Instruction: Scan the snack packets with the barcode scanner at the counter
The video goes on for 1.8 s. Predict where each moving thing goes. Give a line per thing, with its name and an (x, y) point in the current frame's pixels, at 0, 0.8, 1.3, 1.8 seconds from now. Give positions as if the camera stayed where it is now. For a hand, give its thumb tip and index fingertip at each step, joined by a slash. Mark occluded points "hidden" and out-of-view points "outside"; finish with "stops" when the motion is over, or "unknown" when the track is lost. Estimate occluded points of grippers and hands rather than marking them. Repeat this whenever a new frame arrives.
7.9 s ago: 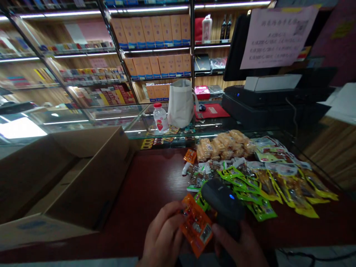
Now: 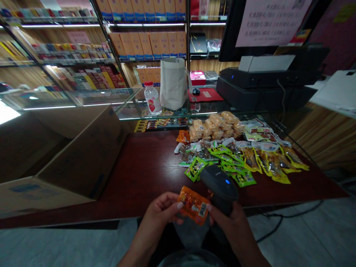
black handheld barcode scanner: (220, 187) (215, 172) (227, 164) (214, 175)
orange snack packet: (194, 205) (191, 191) (186, 171) (183, 159)
left hand: (186, 203)/(183, 201) (184, 181)/(184, 181) (183, 179)/(178, 181) (183, 171)/(179, 174)
right hand: (207, 202)/(209, 201) (203, 186)/(206, 184) (213, 174)/(213, 182) (207, 184)/(201, 203)

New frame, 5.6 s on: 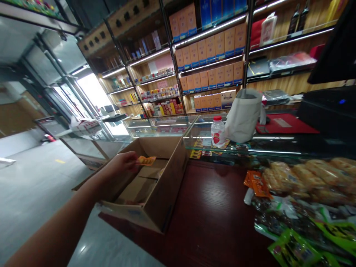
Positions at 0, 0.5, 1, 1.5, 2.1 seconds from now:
orange snack packet: (146, 160) (219, 211) outside outside (258, 224)
left hand: (143, 159)/(139, 164) (200, 224)/(210, 221) outside outside (270, 255)/(261, 252)

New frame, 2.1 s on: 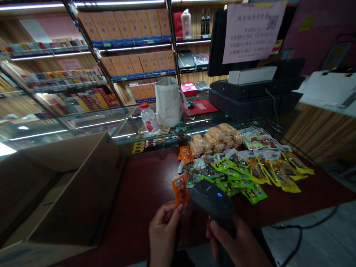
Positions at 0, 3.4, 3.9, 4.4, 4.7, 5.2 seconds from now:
black handheld barcode scanner: (212, 201) hidden hidden (224, 202) (219, 198) (228, 196)
orange snack packet: (180, 190) (187, 157) stops
orange snack packet: hidden (71, 170) (32, 185) (171, 215) (194, 226) (201, 208)
left hand: (184, 207)/(181, 208) (75, 180)/(77, 169) (24, 178)/(56, 168) (174, 208)/(171, 207) (204, 232)/(194, 217) (211, 225)/(208, 207)

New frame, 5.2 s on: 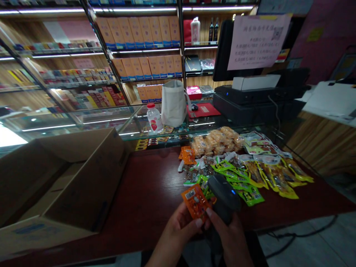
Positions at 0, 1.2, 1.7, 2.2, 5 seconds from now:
black handheld barcode scanner: (224, 195) (221, 196) (215, 198) (219, 197) hidden
orange snack packet: (197, 204) (187, 182) (186, 180) (186, 171) (188, 158)
left hand: (205, 218)/(204, 203) (185, 193)/(181, 197) (184, 192)/(181, 195) (185, 180)/(181, 183) (53, 150)/(48, 153)
right hand: (209, 208)/(211, 206) (216, 210)/(212, 223) (210, 212)/(209, 229) (217, 210)/(213, 223) unknown

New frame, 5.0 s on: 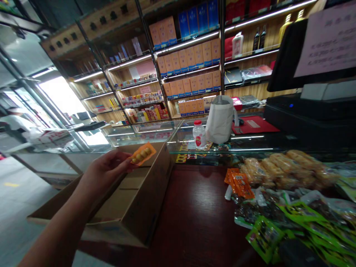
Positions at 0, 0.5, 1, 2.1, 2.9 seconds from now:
black handheld barcode scanner: hidden (321, 263) (315, 258) (332, 261) outside
orange snack packet: (142, 154) (237, 237) outside outside (244, 228)
left hand: (136, 160)/(131, 160) (211, 244)/(222, 244) (243, 259)/(240, 254) outside (246, 246)/(240, 242)

